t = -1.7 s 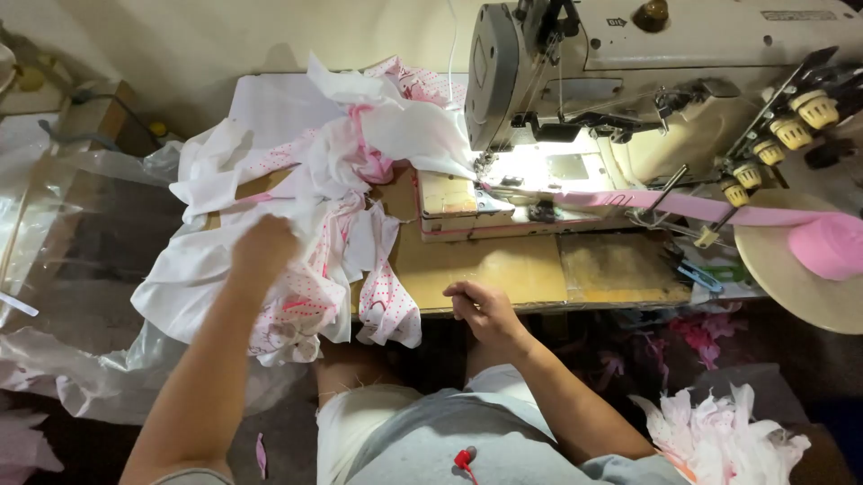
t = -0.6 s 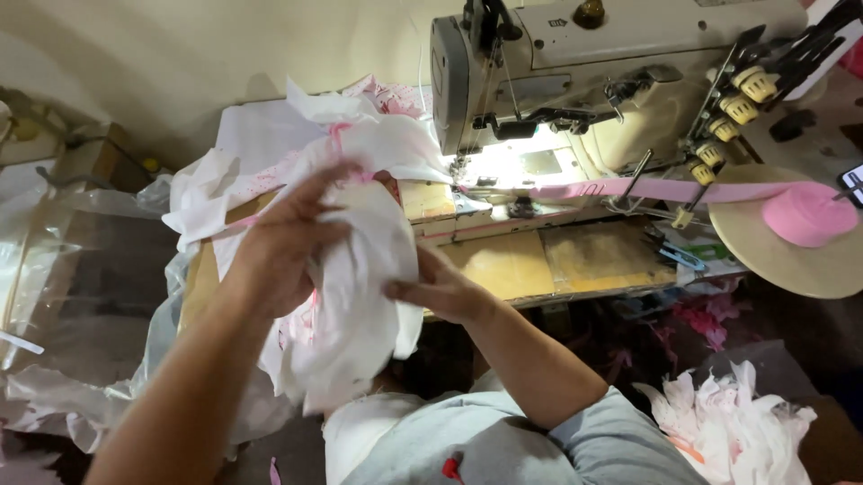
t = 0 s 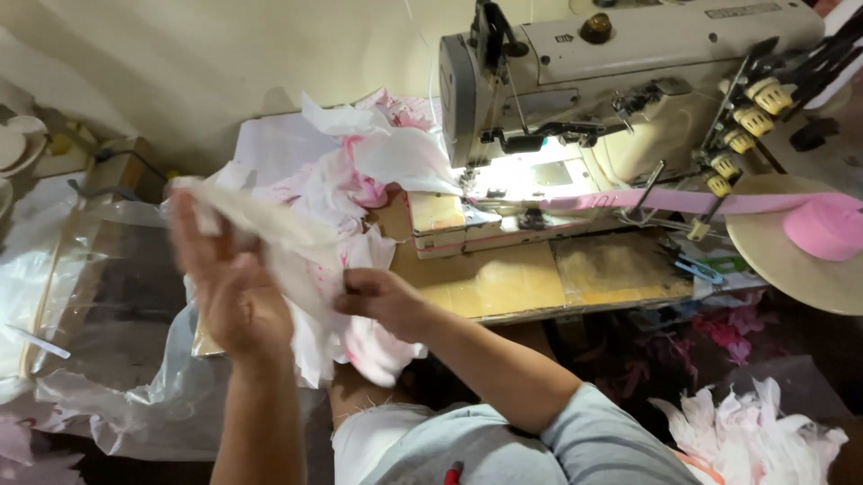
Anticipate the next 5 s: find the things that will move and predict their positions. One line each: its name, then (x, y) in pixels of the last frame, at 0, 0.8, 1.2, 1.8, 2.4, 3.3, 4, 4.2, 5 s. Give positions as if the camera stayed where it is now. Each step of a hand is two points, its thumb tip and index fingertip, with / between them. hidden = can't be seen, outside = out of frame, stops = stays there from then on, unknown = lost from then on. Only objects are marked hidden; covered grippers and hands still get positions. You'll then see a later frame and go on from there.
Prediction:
white garment with pink cartoon print: (310, 276) (393, 317) (379, 299) (430, 286) (434, 287) (443, 252) (448, 242) (455, 247) (455, 261)
left hand: (248, 260)/(182, 195) (312, 298)/(318, 291) (351, 169)/(360, 167) (430, 215)/(437, 211) (453, 225)/(455, 208) (409, 289)/(413, 284) (449, 295)/(464, 285) (437, 294)/(447, 290) (455, 326)/(462, 304)
right hand: (338, 305)/(346, 300) (446, 272)/(440, 272) (415, 315)/(423, 318) (452, 264)/(450, 260) (465, 274)/(459, 270) (486, 275)/(487, 284) (469, 237)/(471, 246) (481, 244)/(483, 253) (482, 251)/(482, 249)

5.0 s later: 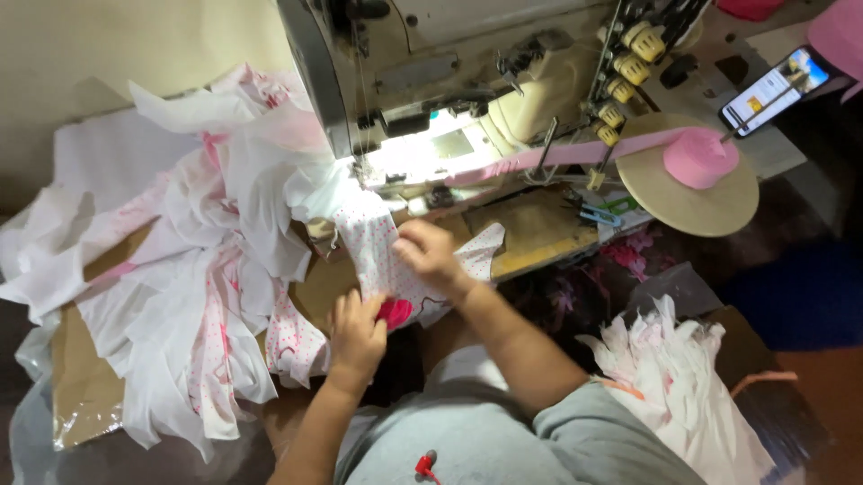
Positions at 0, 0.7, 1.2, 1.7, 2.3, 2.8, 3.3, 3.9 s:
white garment with pink cartoon print: (367, 256) (324, 222) (271, 158) (272, 164) (425, 261) (209, 297) (299, 265) (335, 247)
left hand: (382, 324)/(385, 298) (326, 186)/(313, 156) (328, 172)/(326, 153) (286, 263)/(284, 248) (382, 384)/(357, 365) (273, 337)/(283, 317) (331, 219)/(346, 231) (367, 216)/(348, 189)
right hand: (393, 241)/(393, 238) (394, 240)/(389, 247) (382, 214)/(368, 205) (407, 243)/(394, 223) (409, 295)/(395, 282) (276, 237)/(251, 230) (350, 297)/(346, 294) (422, 259)/(422, 267)

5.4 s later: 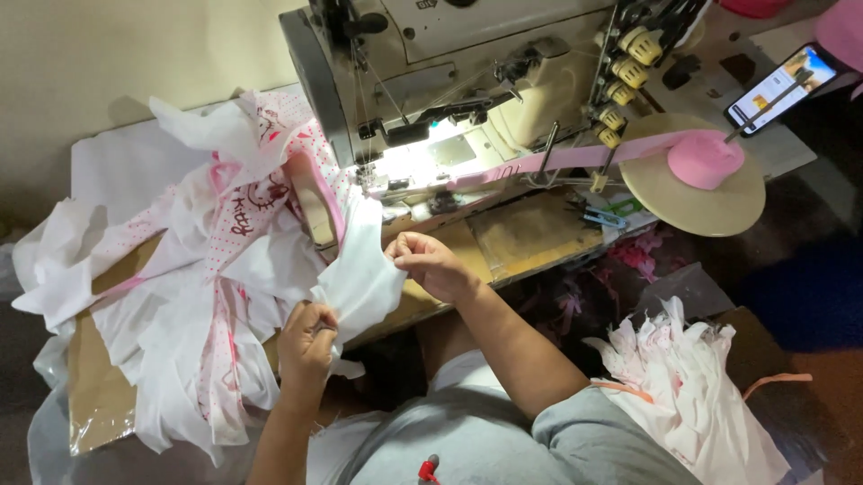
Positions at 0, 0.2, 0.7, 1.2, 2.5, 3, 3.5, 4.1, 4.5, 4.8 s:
white garment with pink cartoon print: (317, 236) (316, 233) (309, 212) (284, 197) (243, 163) stops
white garment with pink cartoon print: (182, 344) (182, 344) (182, 344) (182, 344) (139, 378) (175, 372) (180, 409) (222, 370) (263, 364) (282, 342)
left hand: (326, 334)/(336, 331) (338, 335)/(349, 332) (314, 242)/(319, 251) (312, 298)/(317, 291) (96, 321)/(91, 312) (187, 356)/(171, 340) (244, 463)/(257, 396) (138, 339)/(154, 322) (262, 310)/(268, 306) (252, 249)/(253, 241)
right hand: (395, 263)/(411, 258) (395, 272)/(399, 254) (403, 240)/(390, 224) (414, 267)/(401, 257) (257, 295)/(260, 285) (227, 336)/(226, 323) (191, 355)/(191, 290) (374, 397)/(367, 381) (342, 363)/(342, 361) (355, 341)/(353, 336)

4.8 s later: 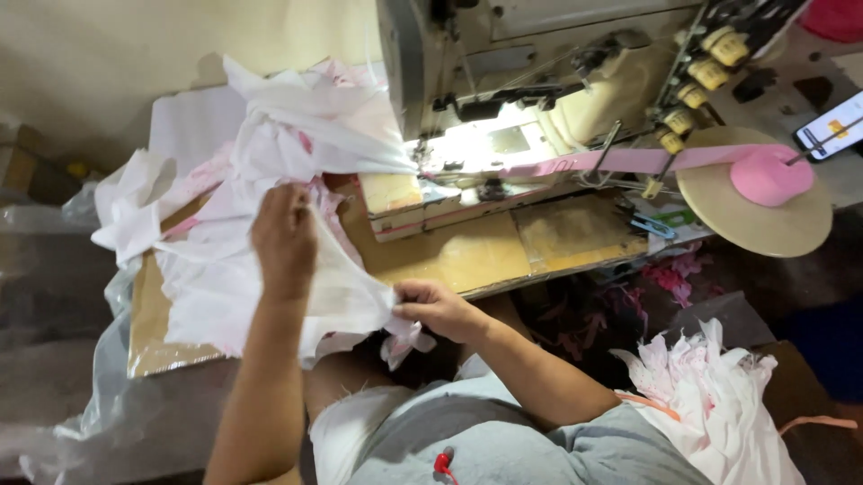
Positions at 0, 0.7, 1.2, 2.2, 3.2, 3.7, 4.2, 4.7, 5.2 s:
white garment with pink cartoon print: (330, 290) (357, 262) (374, 241) (396, 244) (384, 227) (358, 181) (338, 164) (410, 264) (336, 273)
left hand: (305, 209)/(307, 202) (409, 217)/(410, 189) (419, 195)/(418, 174) (409, 301)/(417, 302) (379, 186)/(374, 177) (399, 190)/(400, 167) (361, 142)/(359, 116) (399, 251)/(398, 216) (332, 239)/(309, 240)
right hand: (388, 309)/(387, 304) (459, 255)/(456, 239) (460, 273)/(456, 278) (437, 262)/(423, 238) (443, 231)/(440, 242) (441, 218)/(439, 197) (436, 212)/(432, 189) (432, 301)/(413, 300) (384, 264)/(362, 230)

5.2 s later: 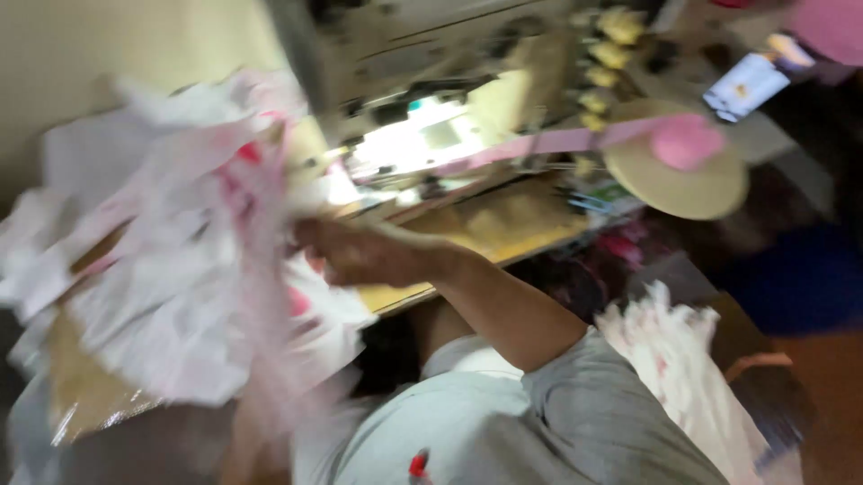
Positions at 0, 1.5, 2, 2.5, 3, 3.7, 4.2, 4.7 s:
white garment with pink cartoon print: (283, 296) (301, 244) (315, 229) (315, 202) (301, 158) (201, 155) (224, 102) (224, 102)
white garment with pink cartoon print: hidden (167, 306) (167, 306) (167, 306) (167, 306) (167, 306) (173, 312) (226, 432)
left hand: (278, 259)/(251, 264) (358, 221)/(353, 196) (380, 262)/(371, 228) (332, 174)/(317, 140) (318, 282)/(331, 287) (242, 247)/(253, 237) (187, 299)/(170, 302) (297, 447)/(295, 415)
right hand: (327, 285)/(300, 250) (417, 241)/(421, 247) (420, 264)/(421, 268) (391, 257)/(393, 262) (400, 240)/(385, 210) (405, 259)/(389, 248) (395, 270)/(382, 262) (273, 333)/(256, 326)

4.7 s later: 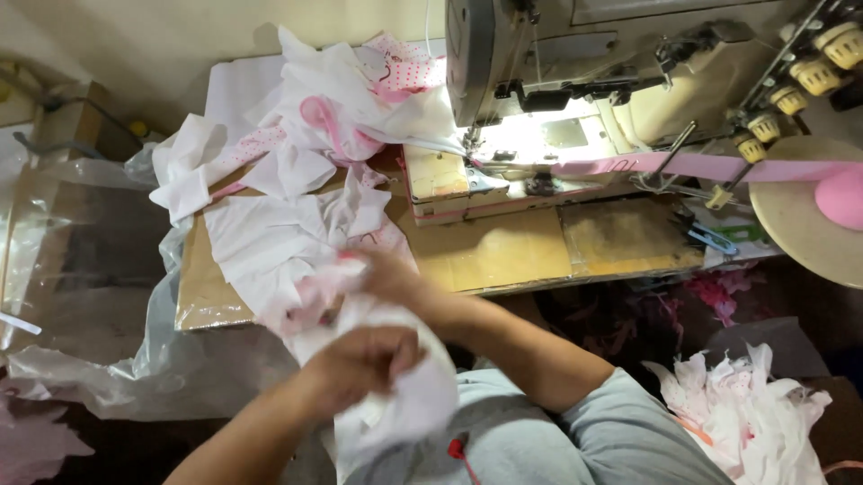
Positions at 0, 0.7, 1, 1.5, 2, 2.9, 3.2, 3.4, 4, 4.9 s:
white garment with pink cartoon print: (378, 357) (453, 200) (499, 159) (591, 135) (510, 169) (511, 162) (530, 137) (567, 115) (516, 220) (520, 141)
left hand: (373, 392)/(376, 363) (242, 104)/(246, 102) (402, 165)/(412, 140) (421, 156)/(431, 140) (444, 198)/(453, 187) (441, 217)/(441, 206) (405, 191)/(397, 179) (416, 158)/(410, 130) (440, 282)/(449, 286) (425, 155)/(424, 144)
right hand: (371, 284)/(356, 273) (453, 276)/(436, 260) (469, 244)/(463, 242) (451, 230)/(452, 206) (469, 250)/(466, 240) (496, 238)/(497, 246) (495, 244)/(496, 254) (486, 220)/(486, 227) (567, 276)/(564, 281) (493, 224)/(488, 236)

